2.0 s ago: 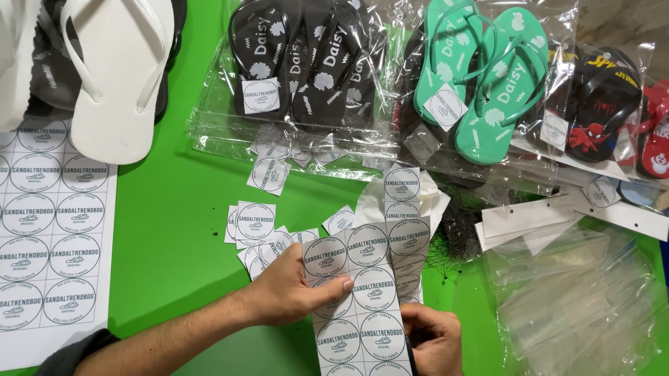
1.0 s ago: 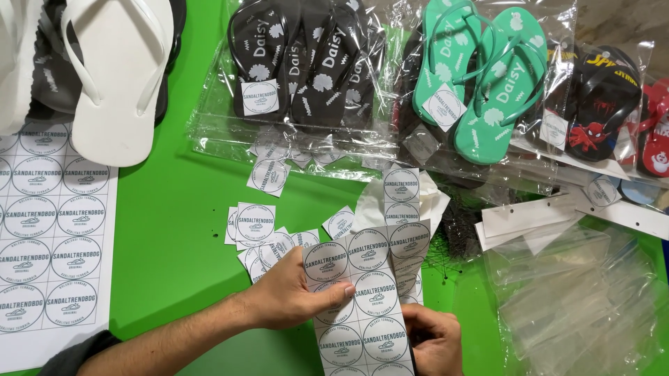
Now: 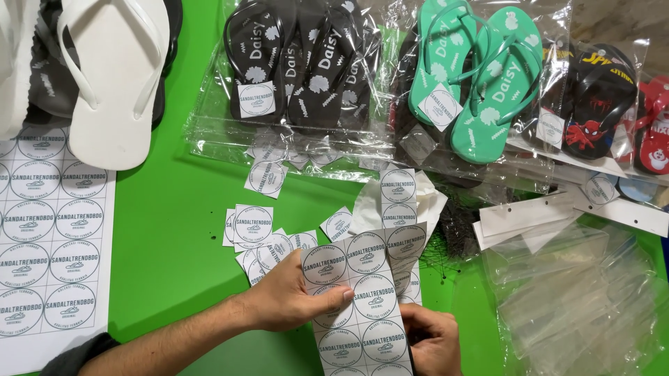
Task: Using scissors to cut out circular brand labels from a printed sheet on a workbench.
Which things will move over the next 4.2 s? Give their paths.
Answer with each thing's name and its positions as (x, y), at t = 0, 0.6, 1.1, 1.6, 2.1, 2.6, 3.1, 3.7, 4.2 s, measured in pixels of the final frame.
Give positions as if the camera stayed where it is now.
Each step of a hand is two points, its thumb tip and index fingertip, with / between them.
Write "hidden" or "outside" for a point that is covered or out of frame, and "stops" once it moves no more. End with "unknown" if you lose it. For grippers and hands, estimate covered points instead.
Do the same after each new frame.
single-column label strip: (405, 261) (404, 262) (403, 263) (406, 265) (405, 265) (404, 265) (401, 266) (401, 268) (398, 294)
black-handled scissors: hidden hidden hidden hidden (410, 346) (409, 344) (407, 339) (403, 324) (401, 316)
left hand: (354, 295)/(357, 294) (354, 299)/(360, 296) (354, 303)/(353, 306) (354, 304)/(352, 307) (356, 305)/(346, 312) (357, 308)/(353, 314) (356, 309)/(345, 320) (357, 314)/(350, 326) (353, 303)/(350, 305)

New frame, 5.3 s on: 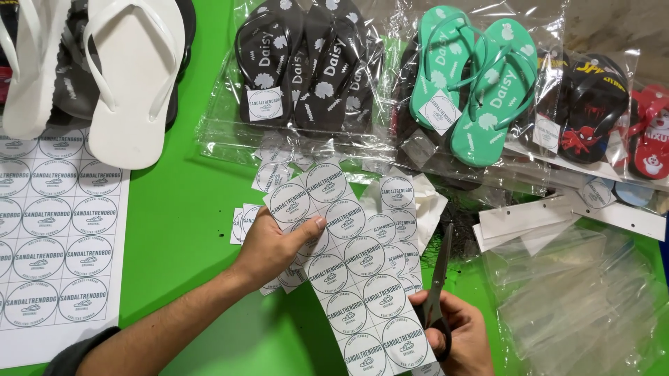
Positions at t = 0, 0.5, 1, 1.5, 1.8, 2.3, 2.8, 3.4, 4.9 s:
two-column label sheet: (348, 269) (349, 248) (326, 209) (303, 182) (307, 181) (288, 148) (297, 159) (307, 178) (325, 193)
black-handled scissors: (435, 298) (436, 295) (438, 291) (404, 311) (394, 306) (392, 314) stops
left hand: (324, 222)/(286, 250) (337, 244)/(334, 230) (335, 243)/(334, 233) (308, 204)/(300, 199) (324, 225)/(296, 217) (316, 214)/(294, 217) (321, 223)/(304, 211) (321, 226)/(309, 201) (333, 245)/(323, 221)
right hand: (431, 339)/(415, 300) (399, 314)/(414, 293) (407, 312)/(420, 287) (390, 350)/(399, 310) (388, 345)/(391, 304) (382, 357)/(389, 321) (379, 361)/(390, 330) (382, 359)/(392, 334) (386, 359)/(386, 331)

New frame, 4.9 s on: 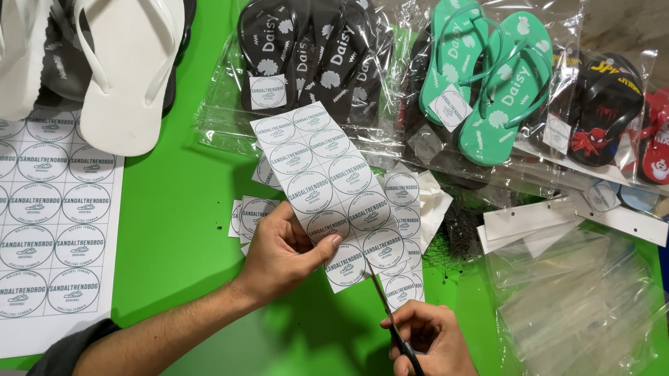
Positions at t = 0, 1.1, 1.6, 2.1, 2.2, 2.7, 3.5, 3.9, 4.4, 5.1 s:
two-column label sheet: (329, 188) (330, 187) (329, 185) (329, 184) (329, 183) (334, 188) (337, 194) stops
left hand: (337, 242)/(326, 217) (336, 241)/(325, 216) (340, 247)/(327, 216) (340, 246)/(327, 215) (340, 246)/(328, 215) (343, 251)/(338, 218) (345, 255)/(336, 227) (344, 257)/(330, 232) (347, 261)/(338, 233) (347, 261)/(339, 233)

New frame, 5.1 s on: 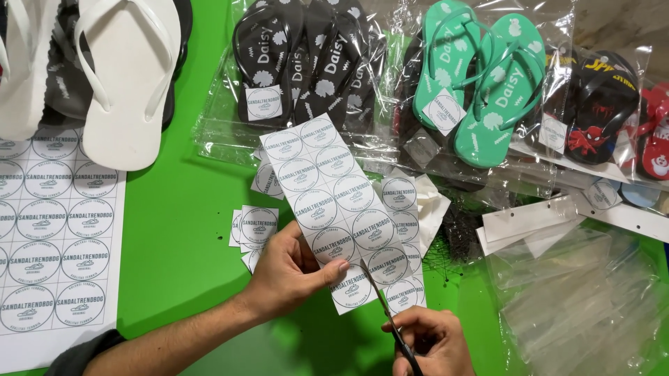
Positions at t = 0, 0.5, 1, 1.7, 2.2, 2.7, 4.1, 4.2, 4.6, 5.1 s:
two-column label sheet: (336, 206) (337, 207) (336, 209) (335, 214) (337, 213) (336, 213) (335, 218) stops
left hand: (345, 269)/(336, 240) (346, 271)/(338, 240) (346, 272)/(336, 242) (342, 265)/(324, 247) (344, 265)/(330, 244) (344, 265)/(328, 247) (341, 259)/(323, 247) (342, 260)/(327, 245) (341, 258)/(320, 248) (338, 255)/(328, 230)

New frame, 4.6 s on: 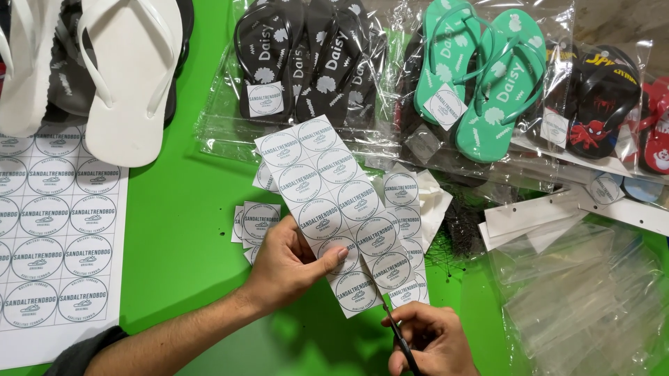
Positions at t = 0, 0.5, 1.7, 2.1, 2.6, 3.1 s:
two-column label sheet: (339, 211) (339, 214) (343, 220) (344, 219) (346, 223) (346, 225)
left hand: (343, 252)/(322, 242) (340, 249)/(330, 224) (346, 258)/(331, 240) (347, 258)/(328, 244) (348, 260)/(324, 249) (348, 261)/(325, 249)

